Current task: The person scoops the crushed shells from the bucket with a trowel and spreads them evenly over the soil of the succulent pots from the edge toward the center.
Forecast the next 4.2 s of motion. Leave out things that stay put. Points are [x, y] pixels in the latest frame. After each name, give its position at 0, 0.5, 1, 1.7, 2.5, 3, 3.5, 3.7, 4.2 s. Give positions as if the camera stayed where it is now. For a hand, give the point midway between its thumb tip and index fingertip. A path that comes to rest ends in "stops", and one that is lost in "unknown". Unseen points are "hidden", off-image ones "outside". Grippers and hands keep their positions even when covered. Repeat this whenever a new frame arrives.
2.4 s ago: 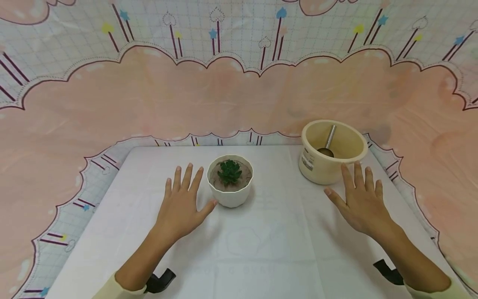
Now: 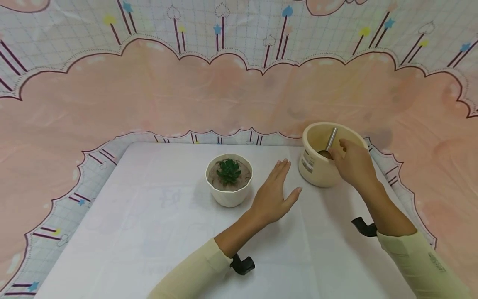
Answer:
metal trowel scoop: [327, 149] [327, 149] [328, 148] [327, 148] [327, 149] [328, 148] [328, 148] [332, 143] [340, 140]
left hand: [290, 174] [301, 163] [304, 153] [309, 146] stops
right hand: [330, 144] [329, 137] [324, 143] [325, 141] [322, 139] [321, 138] [325, 136] [335, 126] [344, 126]

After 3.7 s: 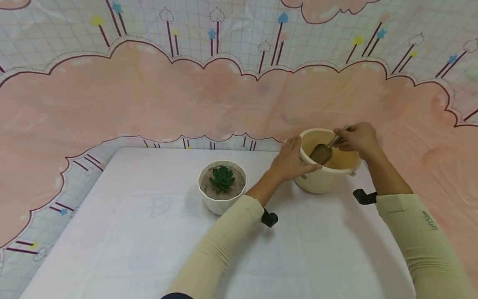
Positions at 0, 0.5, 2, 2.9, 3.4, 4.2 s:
metal trowel scoop: [326, 149] [334, 146] [326, 151] [325, 151] [321, 150] [316, 154]
right hand: [329, 132] [338, 132] [330, 139] [329, 138] [323, 138] [312, 142]

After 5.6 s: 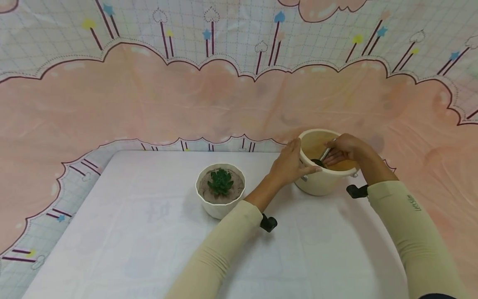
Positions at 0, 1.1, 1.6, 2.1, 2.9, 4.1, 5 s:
metal trowel scoop: [321, 159] [324, 149] [328, 145] [338, 142] [344, 141] [325, 137] [280, 150]
crushed white shells: hidden [314, 153] [317, 148] [325, 142] [330, 140] [311, 138] [267, 153]
left hand: [304, 152] [304, 153] [304, 153] [304, 152] [304, 152] [290, 147] [240, 162]
right hand: [317, 149] [332, 138] [339, 134] [349, 136] [356, 135] [338, 129] [292, 141]

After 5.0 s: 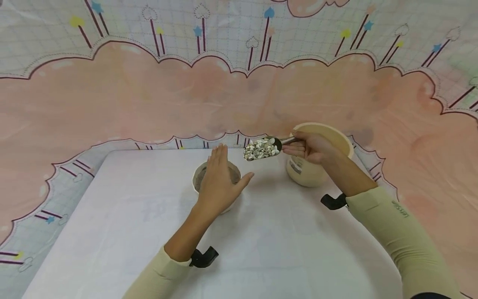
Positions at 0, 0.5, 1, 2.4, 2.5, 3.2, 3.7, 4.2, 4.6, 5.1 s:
metal trowel scoop: [273, 145] [260, 153] [259, 160] [255, 159] [256, 159] [257, 156] stops
crushed white shells: [261, 149] [248, 158] [247, 164] [244, 164] [244, 164] [245, 162] stops
left hand: [234, 158] [212, 171] [205, 181] unknown
right hand: [285, 135] [272, 142] [272, 149] [269, 146] [269, 145] [272, 144] stops

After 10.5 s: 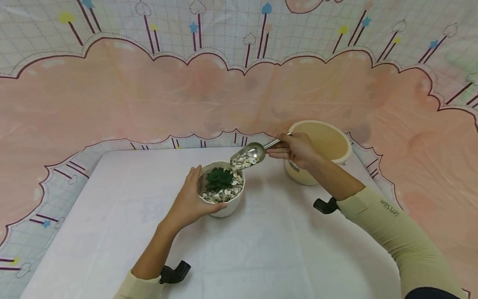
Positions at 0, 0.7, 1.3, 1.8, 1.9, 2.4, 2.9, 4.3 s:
crushed white shells: [242, 162] [241, 166] [238, 170] [238, 172] [237, 172] [224, 192] stops

